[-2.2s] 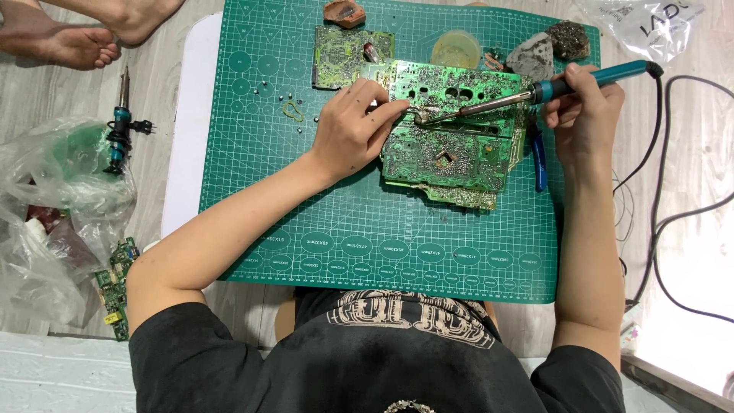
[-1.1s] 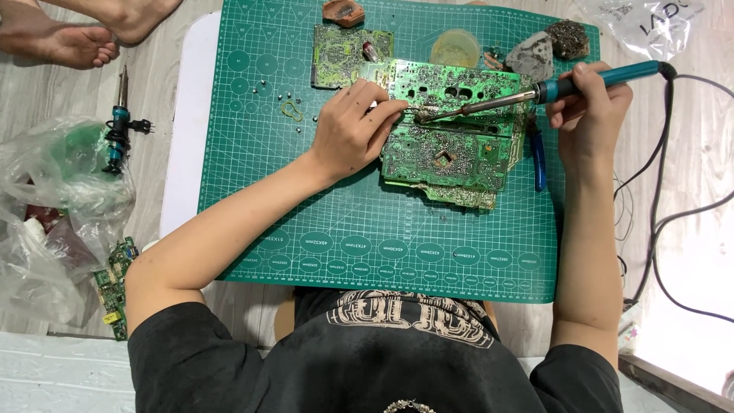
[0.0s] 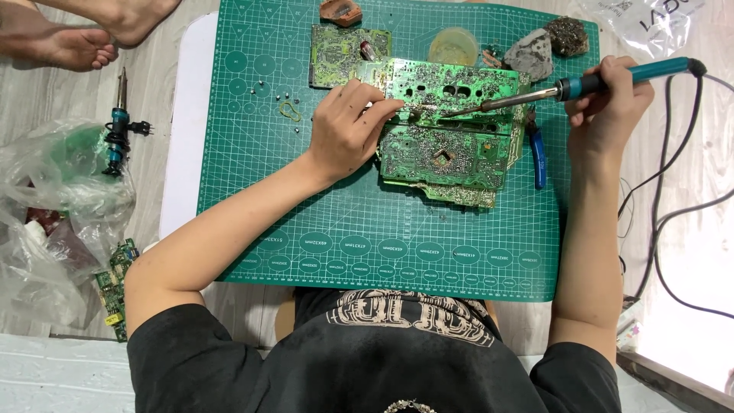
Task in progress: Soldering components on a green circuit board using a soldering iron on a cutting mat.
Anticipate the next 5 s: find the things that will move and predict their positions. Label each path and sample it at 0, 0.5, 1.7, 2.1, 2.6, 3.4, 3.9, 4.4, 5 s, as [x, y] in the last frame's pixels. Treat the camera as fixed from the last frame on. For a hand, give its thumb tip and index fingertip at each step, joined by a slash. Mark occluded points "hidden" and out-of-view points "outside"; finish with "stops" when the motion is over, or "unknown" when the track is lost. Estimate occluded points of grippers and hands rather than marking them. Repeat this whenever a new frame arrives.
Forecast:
right hand: [610, 60]/[600, 75] [607, 62]/[598, 73] [595, 62]/[587, 75] stops

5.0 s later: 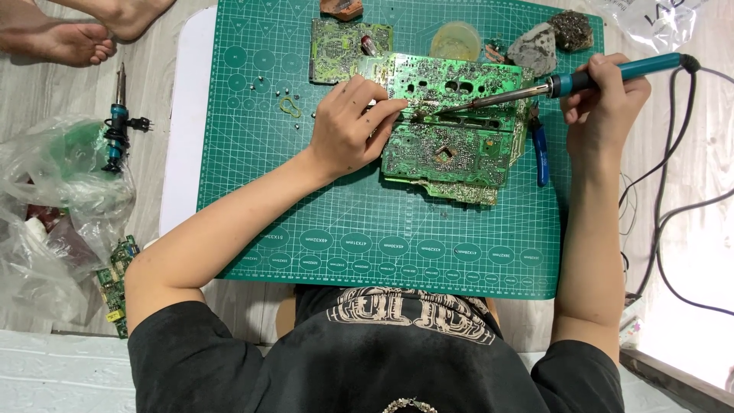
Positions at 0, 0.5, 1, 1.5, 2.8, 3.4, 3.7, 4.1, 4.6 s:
teal-handled soldering iron: [568, 84] [570, 84] [566, 85] [569, 85] [596, 83] stops
right hand: [595, 58]/[589, 72] [599, 58]/[591, 75] [595, 58]/[587, 75] [598, 61]/[590, 75] [631, 57]/[625, 71] stops

